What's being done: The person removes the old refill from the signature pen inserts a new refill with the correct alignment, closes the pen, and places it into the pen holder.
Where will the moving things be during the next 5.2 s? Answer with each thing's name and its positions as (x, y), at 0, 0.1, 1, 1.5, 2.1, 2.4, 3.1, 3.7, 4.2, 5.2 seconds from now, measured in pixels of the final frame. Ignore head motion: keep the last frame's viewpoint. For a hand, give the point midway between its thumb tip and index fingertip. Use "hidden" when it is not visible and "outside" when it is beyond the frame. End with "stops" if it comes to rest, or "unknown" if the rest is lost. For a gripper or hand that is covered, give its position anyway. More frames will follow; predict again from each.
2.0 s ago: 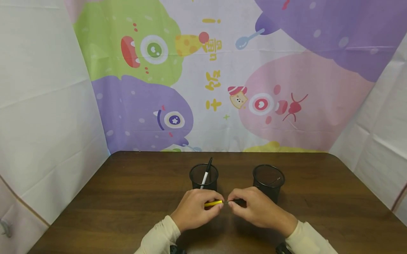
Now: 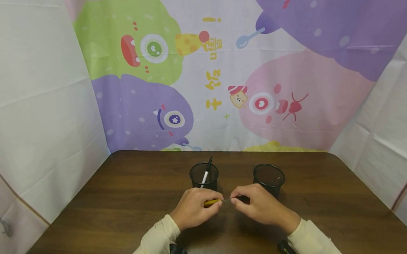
black pen grip section: (243, 199) (243, 199) (245, 197) (246, 196) (249, 194) (252, 192) (254, 191) (253, 190) (248, 197) (239, 213)
right hand: (228, 197) (227, 197) (230, 197) (231, 196) (234, 194) (236, 192) (238, 190) (237, 189) (232, 196) (226, 217)

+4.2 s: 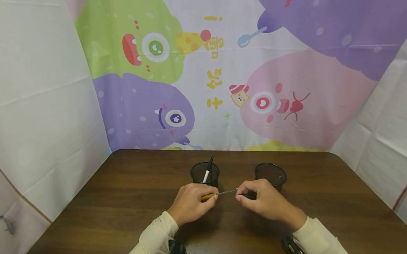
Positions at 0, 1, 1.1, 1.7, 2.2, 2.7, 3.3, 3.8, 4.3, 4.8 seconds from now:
black pen grip section: (249, 196) (240, 212) (240, 214) (241, 218) (242, 218) (242, 222) (243, 227) stops
right hand: (233, 195) (227, 216) (228, 217) (229, 221) (230, 221) (229, 218) (225, 209) (225, 203) (225, 197) (223, 198)

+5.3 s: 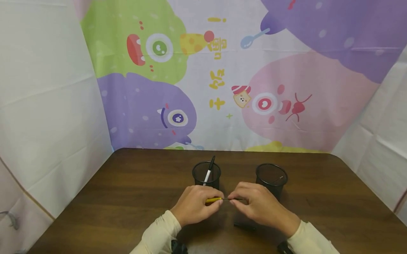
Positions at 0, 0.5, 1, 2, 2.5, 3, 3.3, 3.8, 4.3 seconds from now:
yellow pen barrel: (211, 200) (212, 196) (213, 196) (212, 196) (211, 197) (208, 194) stops
thin pen refill: (226, 199) (227, 197) (228, 196) (227, 196) (227, 197) (230, 195) (233, 195) (235, 196) (234, 206)
left hand: (220, 196) (220, 195) (219, 194) (221, 193) (219, 193) (216, 192) stops
right hand: (226, 197) (227, 197) (229, 194) (227, 195) (228, 195) (231, 193) (233, 193) (235, 195) (234, 202)

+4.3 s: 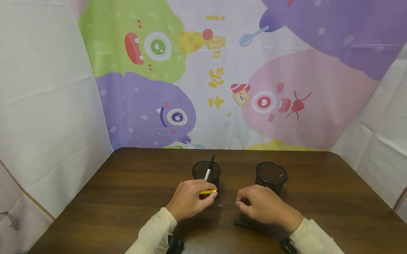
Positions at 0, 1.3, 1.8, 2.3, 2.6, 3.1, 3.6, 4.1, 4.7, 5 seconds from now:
yellow pen barrel: (206, 192) (210, 197) (209, 196) (210, 197) (212, 198) stops
thin pen refill: (234, 205) (236, 216) stops
left hand: (214, 189) (218, 194) stops
right hand: (234, 201) (235, 211) (234, 203) (236, 194) (242, 186) (256, 171) (266, 169) (269, 173) stops

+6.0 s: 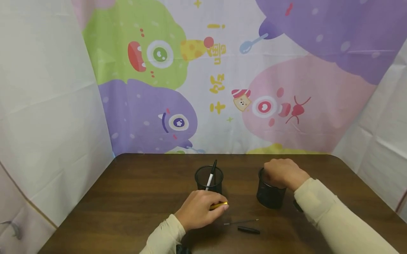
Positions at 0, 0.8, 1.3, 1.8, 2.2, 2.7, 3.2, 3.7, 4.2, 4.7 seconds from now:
thin pen refill: hidden (272, 183) (276, 181) (278, 179) (280, 177) (282, 174) (279, 175) (276, 174) (267, 179) (260, 184)
right hand: (266, 177) (272, 178) (274, 178) (274, 177) (276, 175) (280, 172) (277, 173) (274, 173) (266, 178) (259, 183)

